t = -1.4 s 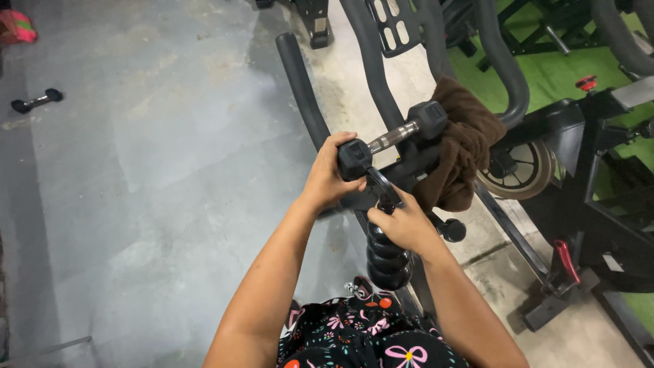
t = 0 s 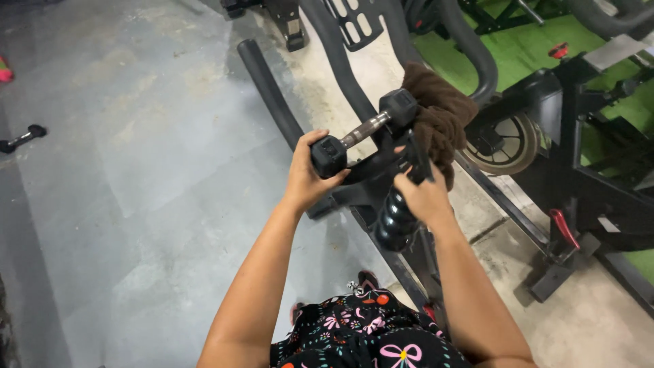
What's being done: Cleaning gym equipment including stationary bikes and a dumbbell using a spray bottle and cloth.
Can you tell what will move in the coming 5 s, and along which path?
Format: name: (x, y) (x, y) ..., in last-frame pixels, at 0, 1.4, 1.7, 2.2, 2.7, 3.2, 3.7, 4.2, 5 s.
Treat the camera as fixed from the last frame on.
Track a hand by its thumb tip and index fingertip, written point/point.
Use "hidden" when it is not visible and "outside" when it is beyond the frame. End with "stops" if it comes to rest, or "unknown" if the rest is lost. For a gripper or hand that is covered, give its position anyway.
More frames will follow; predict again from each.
black ribbed spray bottle: (401, 208) (409, 169) (394, 75) outside outside outside (349, 3) stops
brown cloth: (437, 121) (437, 121) (437, 121) (437, 121) (437, 121) (437, 121) (434, 117) (433, 143) (427, 118)
right hand: (399, 177)/(399, 154) (405, 135)/(417, 129) (401, 30)/(423, 2) outside outside (333, 15)/outside (419, 91)/(426, 67) (464, 107)/(465, 114) (393, 121)/(405, 97)

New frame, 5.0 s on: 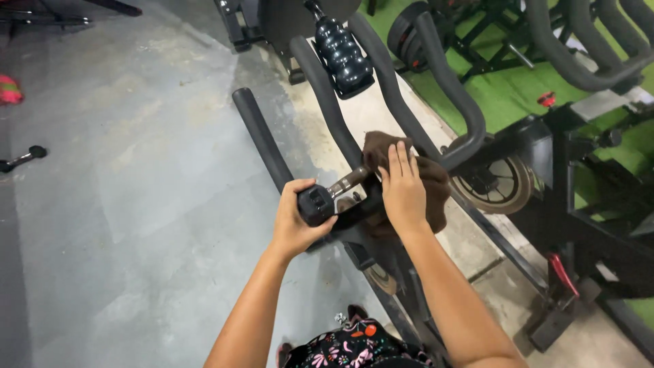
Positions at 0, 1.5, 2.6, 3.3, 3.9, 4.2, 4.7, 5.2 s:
brown cloth: (407, 182) (391, 193) (392, 190) (390, 180) (322, 209) (300, 226) (314, 219) (325, 235)
right hand: (380, 169)/(392, 147) (360, 138)/(371, 141) (374, 142)/(372, 151) (392, 148)/(397, 138) (314, 225)/(309, 202) (306, 217)/(303, 192) (317, 224)/(314, 204) (295, 205)/(302, 180)

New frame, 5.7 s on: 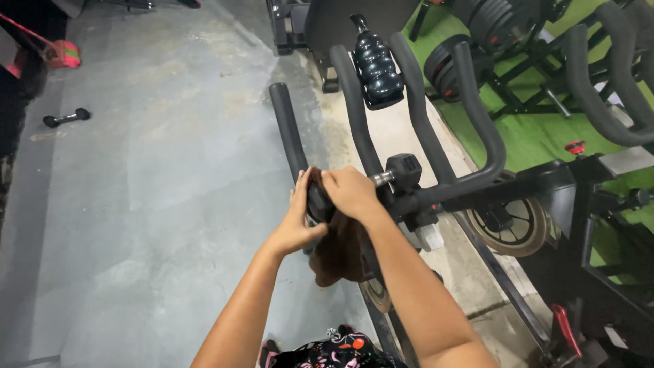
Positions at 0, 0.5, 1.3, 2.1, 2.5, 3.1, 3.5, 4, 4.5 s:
brown cloth: (337, 233) (336, 232) (332, 247) (328, 234) (322, 237) (310, 228) (313, 225) (336, 209) (335, 216)
left hand: (325, 226)/(307, 169) (340, 169)/(350, 164) (335, 176)/(347, 183) (336, 177)/(348, 185) (338, 173)/(341, 184) (294, 146)/(335, 159) (305, 164)/(324, 154) (338, 206)/(327, 178) (349, 187)/(340, 181)
right hand: (324, 175)/(326, 184) (342, 193)/(342, 184) (349, 218)/(354, 199) (332, 235)/(335, 214) (340, 217)/(343, 198) (306, 185)/(316, 179) (313, 163)/(322, 171) (331, 150)/(337, 151) (349, 158)/(347, 150)

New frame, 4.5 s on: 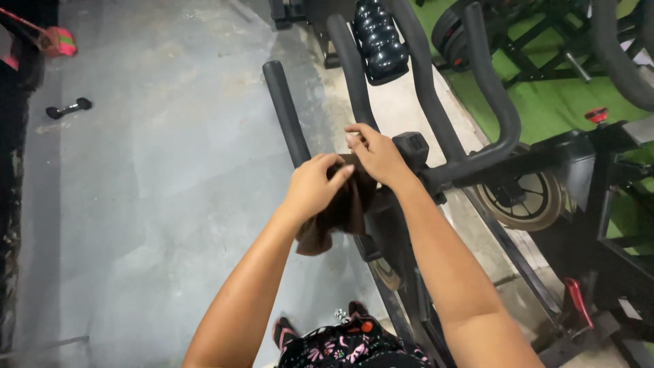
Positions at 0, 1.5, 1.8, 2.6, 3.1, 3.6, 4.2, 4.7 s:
brown cloth: (337, 202) (330, 200) (343, 211) (348, 202) (351, 201) (371, 212) (398, 202) (497, 182)
left hand: (350, 172)/(341, 166) (336, 179)/(327, 171) (392, 208)/(374, 205) (346, 219)/(345, 178) (338, 209)/(351, 190) (378, 184)/(368, 173) (384, 176)/(370, 161) (369, 189)/(347, 178)
right hand: (350, 140)/(347, 132) (353, 140)/(345, 141) (368, 147)/(360, 146) (383, 185)/(374, 178) (368, 181)/(359, 169) (417, 182)/(403, 167) (480, 177)/(458, 168) (570, 163)/(550, 129)

